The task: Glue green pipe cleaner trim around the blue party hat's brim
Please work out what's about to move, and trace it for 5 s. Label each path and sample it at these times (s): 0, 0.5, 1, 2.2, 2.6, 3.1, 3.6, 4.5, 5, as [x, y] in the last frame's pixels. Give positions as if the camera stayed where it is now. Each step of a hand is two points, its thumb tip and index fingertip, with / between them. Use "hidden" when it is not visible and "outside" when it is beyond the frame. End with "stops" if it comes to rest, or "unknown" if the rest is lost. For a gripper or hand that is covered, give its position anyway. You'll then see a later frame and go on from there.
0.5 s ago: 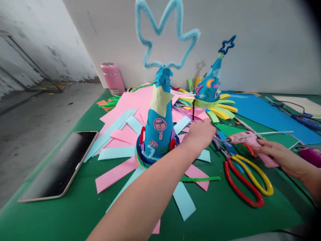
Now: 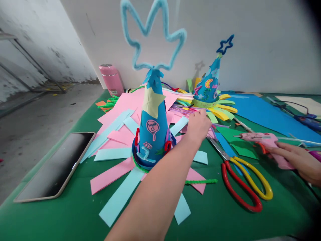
pink hot glue gun: [266, 143] [256, 141] [258, 145] stops
green pipe cleaner: [188, 182] [188, 182] [188, 182] [165, 175] [164, 169] [163, 170] [164, 172] [161, 171] [160, 171]
bright pink pipe cleaner: hidden [200, 112] [201, 116] [204, 120] stops
left hand: [204, 122]/[203, 120] [203, 122]/[202, 116] [158, 224]/[166, 221] [150, 172]/[134, 140] stops
right hand: [265, 149]/[264, 147] [252, 143]/[254, 139] [201, 126]/[204, 124] [188, 169]/[188, 171] [183, 157]/[186, 157] [177, 153]/[180, 149] [176, 158]/[180, 150] [171, 165]/[176, 155] [172, 164]/[171, 127]

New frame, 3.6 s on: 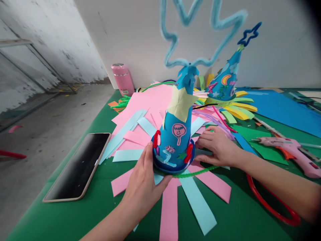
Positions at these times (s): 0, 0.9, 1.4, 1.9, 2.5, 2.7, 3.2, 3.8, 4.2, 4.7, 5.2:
blue party hat with light blue star and pink-blue fringe: [177, 132] [177, 132] [177, 132] [182, 144] [183, 143] [182, 143] [182, 144] stops
green pipe cleaner: [185, 175] [181, 174] [180, 174] [175, 190] [176, 190] [175, 190] [176, 190] [173, 189] [170, 190] stops
left hand: [167, 171]/[154, 142] [167, 171]/[152, 142] [169, 172]/[153, 141] [160, 183]/[156, 138] [161, 185]/[156, 142] [162, 186]/[155, 142] [164, 184]/[154, 143] [160, 191]/[151, 153] [168, 226]/[163, 189] [159, 209]/[157, 184] [156, 197]/[153, 172]
right hand: [196, 161]/[198, 152] [191, 168]/[196, 157] [191, 167]/[189, 128] [187, 185]/[196, 142] [186, 183]/[198, 141] [187, 184]/[198, 142] [187, 184]/[199, 142] [183, 185]/[197, 142] [182, 183]/[196, 143] stops

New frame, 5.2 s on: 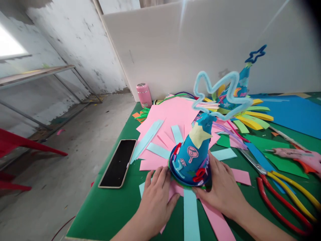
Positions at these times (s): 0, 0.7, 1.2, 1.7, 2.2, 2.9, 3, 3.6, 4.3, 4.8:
left hand: [175, 192]/[171, 172] [179, 184]/[173, 152] [181, 183]/[173, 151] [182, 185]/[172, 152] [178, 185]/[171, 154] [184, 182]/[172, 152] [184, 183]/[172, 152] [185, 183]/[173, 152] [181, 182]/[172, 150] [177, 180]/[172, 150]

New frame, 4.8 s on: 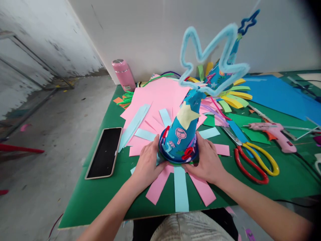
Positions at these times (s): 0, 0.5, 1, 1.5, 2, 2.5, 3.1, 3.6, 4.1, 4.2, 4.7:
green pipe cleaner: [178, 165] [180, 165] [179, 165] [184, 164] [188, 164] [188, 163] [187, 163] [187, 167] [180, 165] stops
left hand: [166, 161]/[160, 135] [172, 162]/[162, 135] [172, 161]/[158, 136] [174, 162]/[160, 135] [175, 163]/[161, 135] [175, 162]/[161, 136] [175, 162]/[161, 136] [177, 166]/[162, 133] [170, 159]/[174, 121] [168, 157]/[172, 120] [177, 163]/[160, 129]
right hand: [184, 163]/[195, 131] [184, 163]/[195, 131] [183, 162]/[193, 133] [189, 163]/[196, 132] [196, 165]/[197, 135] [200, 159]/[201, 159] [197, 155]/[196, 136] [196, 160]/[194, 131] [191, 162]/[205, 135] [190, 161]/[204, 135] [189, 160]/[201, 133]

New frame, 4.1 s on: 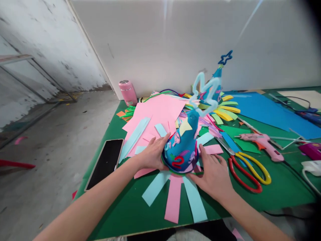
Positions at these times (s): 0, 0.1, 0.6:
left hand: [169, 169]/[172, 133] [167, 167]/[170, 132] [176, 173]/[160, 140]

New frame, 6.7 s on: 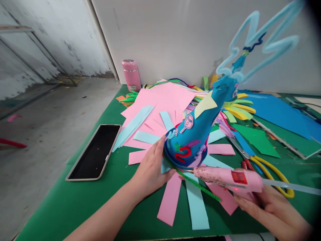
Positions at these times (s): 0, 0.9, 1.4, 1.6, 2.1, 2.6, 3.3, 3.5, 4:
pink hot glue gun: [236, 181] [211, 194] [209, 192] [209, 192] [214, 191] [212, 189] [218, 189] [221, 189] [223, 189]
green pipe cleaner: [191, 181] [178, 171] [176, 169] [176, 169] [180, 171] [178, 169] [185, 176] [189, 178] [192, 179]
right hand: [235, 195]/[230, 179] [219, 202]/[211, 190] [219, 202]/[210, 189] [219, 202]/[211, 190] [222, 204]/[213, 189] [221, 200]/[211, 186] [228, 203]/[218, 186] [230, 205]/[221, 184] [231, 206]/[220, 185]

